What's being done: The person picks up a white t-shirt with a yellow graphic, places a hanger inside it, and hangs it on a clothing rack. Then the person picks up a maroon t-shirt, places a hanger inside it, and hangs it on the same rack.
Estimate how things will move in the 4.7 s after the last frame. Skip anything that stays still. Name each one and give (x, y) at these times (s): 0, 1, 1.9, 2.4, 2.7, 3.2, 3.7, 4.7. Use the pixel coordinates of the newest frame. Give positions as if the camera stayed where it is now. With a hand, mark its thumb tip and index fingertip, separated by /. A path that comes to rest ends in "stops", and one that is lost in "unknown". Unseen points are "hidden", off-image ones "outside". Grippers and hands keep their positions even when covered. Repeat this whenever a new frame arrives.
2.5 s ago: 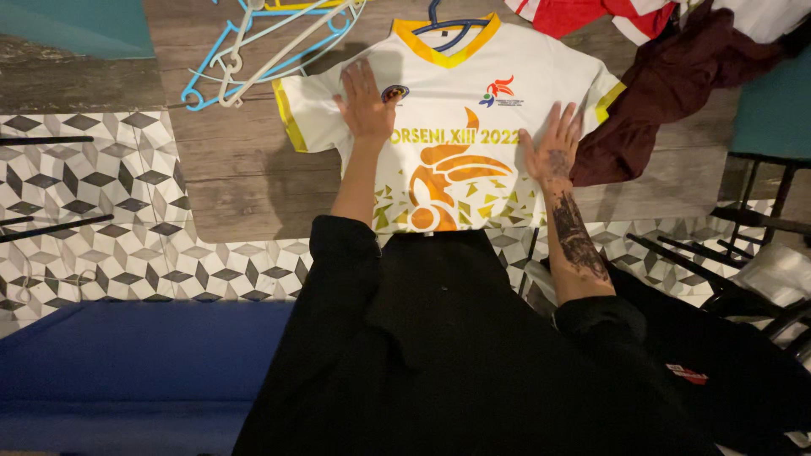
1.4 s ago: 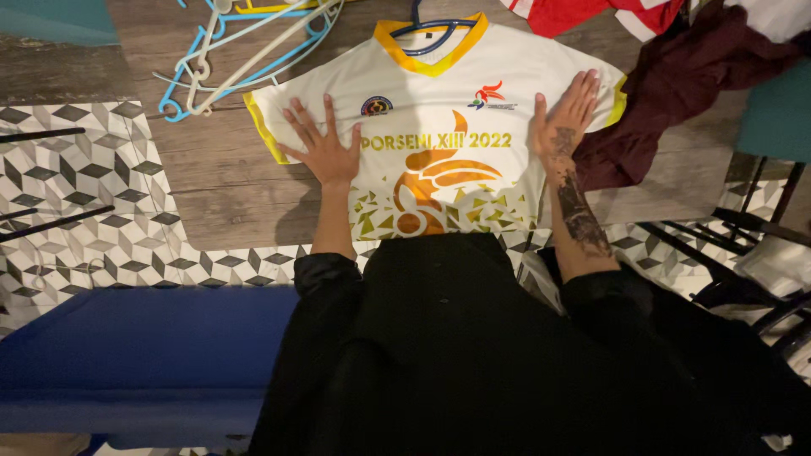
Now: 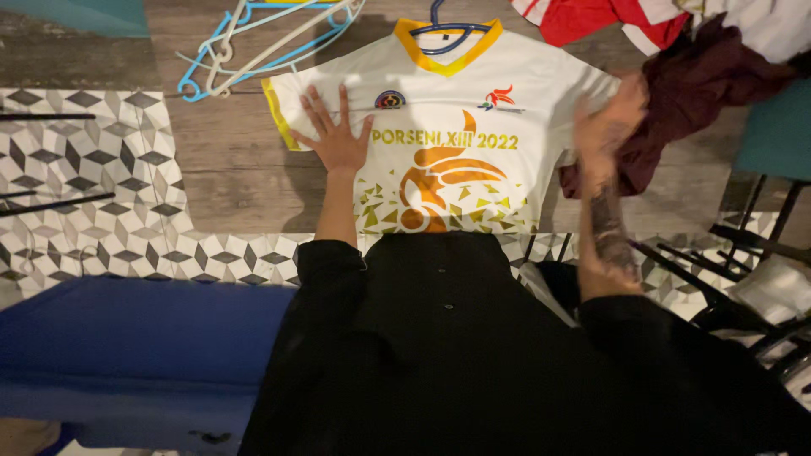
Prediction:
white t-shirt with yellow graphic: (446, 137) (445, 144) (447, 139) (448, 139) (450, 136) (471, 156) (518, 283) (680, 430)
dark blue hanger: (440, 27) (440, 27) (430, 31) (434, 31) (442, 15) (502, 69) (629, 401) outside
left hand: (371, 119)/(340, 89) (322, 101)/(286, 84) (384, 128)/(370, 98) (386, 128)/(370, 96) (383, 131)/(368, 101) (348, 156)/(332, 142) (454, 175)/(441, 130) (730, 338)/(741, 331)
right hand: (582, 98)/(631, 66) (512, 123)/(565, 93) (481, 53)/(492, 22) (486, 47)/(497, 34) (500, 29)/(511, 19) (579, 56)/(602, 39) (708, 231)/(749, 227) outside

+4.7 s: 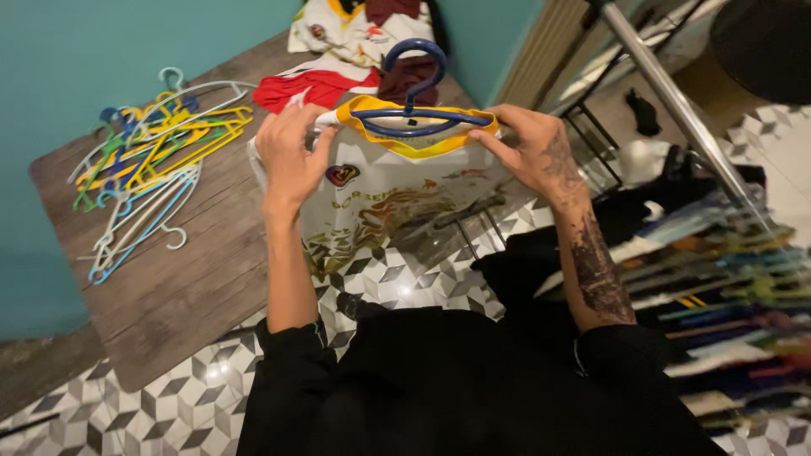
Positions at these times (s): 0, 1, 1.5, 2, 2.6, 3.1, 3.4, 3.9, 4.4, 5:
white t-shirt with yellow graphic: (393, 190) (560, 146) (577, 144) (604, 139) (589, 113) (590, 131) (586, 159) (586, 172) (586, 158) (579, 160)
dark blue hanger: (408, 111) (648, 66) (642, 92) (697, 73) (666, 68) (676, 100) (667, 115) (666, 129) (665, 123) (656, 131)
left hand: (337, 129)/(327, 121) (398, 150)/(393, 125) (509, 68)/(510, 48) (563, 30)/(565, 14) outside (668, 15)/outside (679, 41)/(693, 30) (703, 71)/(724, 56) (715, 70)/(740, 55) (704, 80)/(728, 59)
right hand: (473, 136)/(482, 113) (705, 117)/(726, 110) (695, 144)/(712, 135) (729, 155)/(757, 134) (668, 162)/(690, 147) (628, 172)/(658, 162) (608, 171)/(639, 158) (594, 171)/(627, 160) (595, 159)/(637, 140) (588, 163)/(622, 143)

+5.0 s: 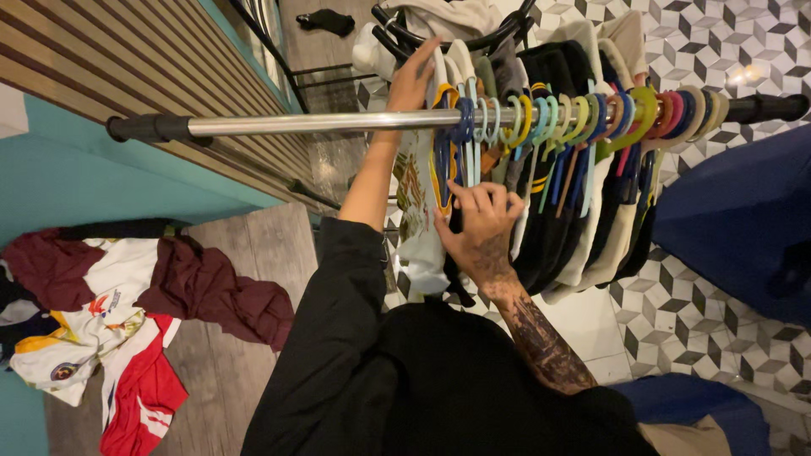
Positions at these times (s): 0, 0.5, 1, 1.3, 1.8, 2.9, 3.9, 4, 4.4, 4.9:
white t-shirt with yellow graphic: (418, 203) (402, 244) stops
dark blue hanger: (450, 137) (460, 109) (468, 82) (462, 81) (426, 218) stops
maroon t-shirt: (215, 289) (215, 289) (215, 289) (215, 289) (215, 289) (215, 289) (215, 289) (215, 289) (31, 324) (62, 319)
left hand: (434, 64)/(436, 39) (441, 136)/(438, 128) (485, 59)/(486, 5) (481, 64)/(478, 23) (446, 59)/(425, 40) (362, 264)/(354, 233) outside (199, 441)/(163, 435) (205, 346)/(154, 343) (197, 358)/(182, 355)
right hand: (437, 211)/(451, 180) (455, 175)/(467, 152) (475, 72)/(488, 19) (477, 78)/(491, 24) (500, 63)/(519, 40) (516, 189)/(515, 168) (201, 412)/(180, 381) (199, 386)/(181, 355) (162, 310)/(137, 281) (180, 320)/(166, 298)

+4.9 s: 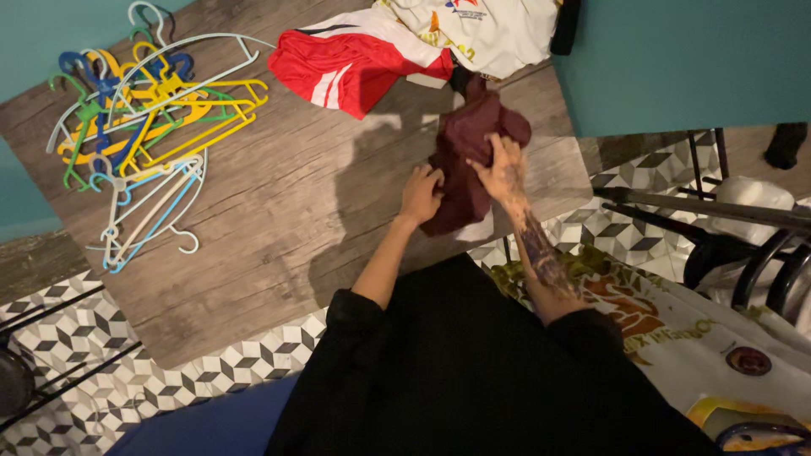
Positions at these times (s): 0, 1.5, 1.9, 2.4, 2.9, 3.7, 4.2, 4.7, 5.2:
maroon t-shirt: (469, 158) (257, 271) (309, 248) (323, 251) (233, 337) (326, 222) (313, 205) (324, 206) (324, 206)
white plastic hanger: (146, 206) (146, 206) (146, 206) (146, 206) (146, 206) (146, 206) (146, 206) (158, 207) (150, 224)
left hand: (440, 194)/(438, 182) (264, 261)/(227, 250) (268, 263)/(260, 259) (306, 259)/(293, 251) (287, 232)/(274, 203) (312, 249)/(277, 229) (228, 225)/(194, 211) (180, 204)/(182, 200) (173, 225)/(169, 218)
right hand: (469, 162)/(485, 138) (387, 182)/(390, 168) (451, 195)/(451, 184) (427, 194)/(420, 181) (260, 280)/(242, 221) (379, 177)/(404, 149) (352, 231)/(346, 193) (360, 237)/(360, 201) (364, 230)/(357, 198)

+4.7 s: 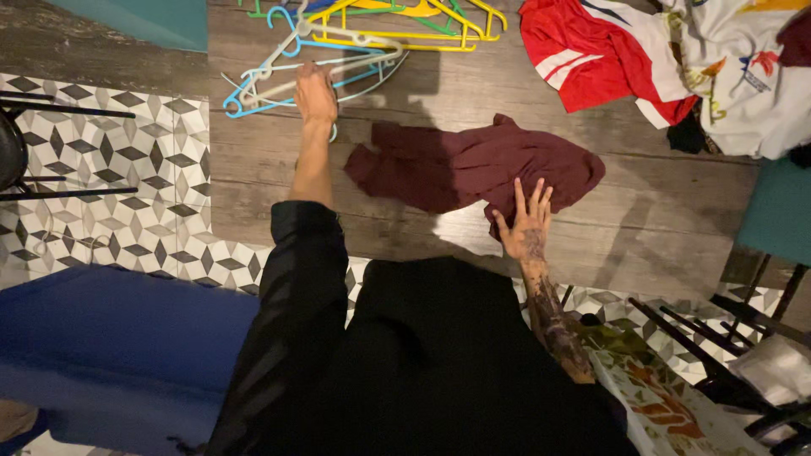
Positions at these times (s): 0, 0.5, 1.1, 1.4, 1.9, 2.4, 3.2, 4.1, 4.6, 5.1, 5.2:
maroon t-shirt: (475, 165) (475, 165) (484, 208) (476, 210) (490, 212) (510, 179) (492, 193) (480, 216) (488, 213) (470, 207) (470, 204)
white plastic hanger: (310, 66) (361, 95) (451, 236) (458, 234) (523, 228) (616, 195) (573, 240) (592, 217) (599, 218) (546, 231) (542, 229)
left hand: (326, 74)/(328, 71) (357, 103)/(359, 92) (405, 211)/(384, 182) (399, 212)/(380, 181) (399, 207)/(395, 181) (383, 148)/(387, 140) (487, 168)/(491, 156) (521, 257)/(506, 210) (518, 217)/(528, 199) (522, 238)/(503, 218) (514, 233)/(500, 217)
right hand: (493, 212)/(518, 180) (498, 207)/(517, 175) (518, 249)/(537, 241) (489, 206)/(503, 189) (547, 213)/(564, 212) (609, 200)/(634, 201) (592, 230)/(604, 246) (568, 208)/(599, 217) (574, 218)/(588, 230) (533, 215)/(555, 227) (534, 214)/(547, 223)

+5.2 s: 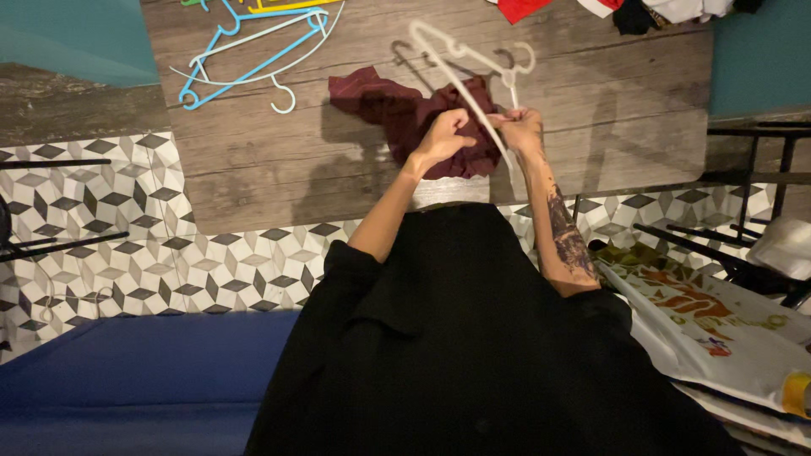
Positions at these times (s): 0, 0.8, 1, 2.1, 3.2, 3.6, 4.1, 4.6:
maroon t-shirt: (424, 120) (457, 112) (460, 110) (451, 77) (482, 85) (476, 70) (523, 45) (463, 92)
white plastic hanger: (479, 86) (556, 40) (541, 47) (517, 56) (566, 43) (528, 66) (634, 18) (521, 21)
left hand: (475, 143)/(457, 129) (434, 113)/(433, 104) (460, 115)/(449, 87) (490, 142)/(479, 118) (407, 70)/(406, 47) (421, 30)/(407, 1) outside outside
right hand: (486, 113)/(500, 118) (551, 84)/(566, 90) (555, 83)/(568, 89) (502, 91)/(524, 108) (588, 62)/(621, 70) (569, 60)/(580, 60) outside outside

